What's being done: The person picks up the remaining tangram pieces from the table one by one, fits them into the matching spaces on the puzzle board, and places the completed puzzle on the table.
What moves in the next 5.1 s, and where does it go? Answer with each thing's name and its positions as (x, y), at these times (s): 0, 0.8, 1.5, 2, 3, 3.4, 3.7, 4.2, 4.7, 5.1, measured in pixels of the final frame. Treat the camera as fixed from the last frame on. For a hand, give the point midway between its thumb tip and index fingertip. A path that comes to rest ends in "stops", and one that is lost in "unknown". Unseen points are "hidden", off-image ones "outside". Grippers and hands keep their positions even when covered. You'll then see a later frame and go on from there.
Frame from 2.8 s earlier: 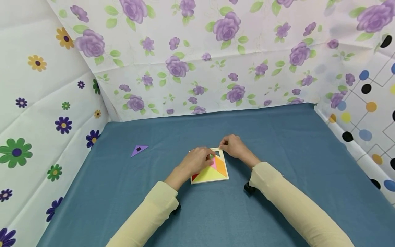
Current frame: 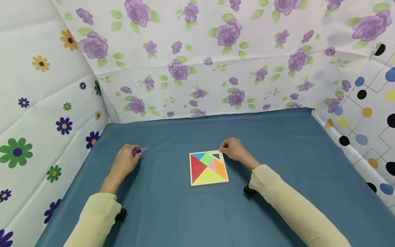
purple triangular tangram piece: (140, 151) (140, 150) (140, 150) (141, 150) (140, 148) (142, 149) (149, 148) (155, 151) (163, 154) (170, 154)
left hand: (140, 150) (139, 148) (140, 149) (140, 149) (140, 148) (144, 148) (151, 146) (157, 150) (165, 152) (172, 153)

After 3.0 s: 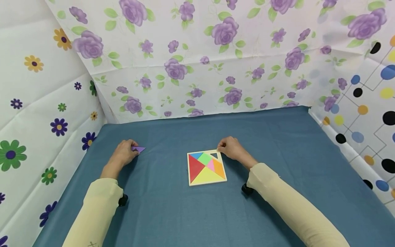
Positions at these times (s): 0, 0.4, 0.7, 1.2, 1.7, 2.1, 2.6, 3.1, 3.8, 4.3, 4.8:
purple triangular tangram piece: (137, 149) (139, 149) (147, 148) (152, 151) (160, 154) (167, 155) (171, 157) (175, 157) (182, 157) (185, 156) (191, 153)
left hand: (137, 149) (141, 148) (148, 146) (155, 150) (163, 152) (169, 153) (173, 155) (177, 156) (180, 155) (185, 155) (191, 153)

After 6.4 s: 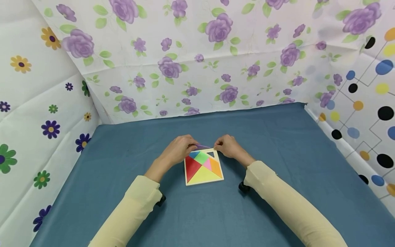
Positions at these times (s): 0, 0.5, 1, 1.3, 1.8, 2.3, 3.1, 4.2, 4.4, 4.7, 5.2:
purple triangular tangram piece: (201, 147) (205, 146) (207, 147) (210, 149) (211, 151) (211, 152) stops
left hand: (196, 146) (200, 144) (203, 144) (206, 144) (207, 146) (208, 147) (210, 147) stops

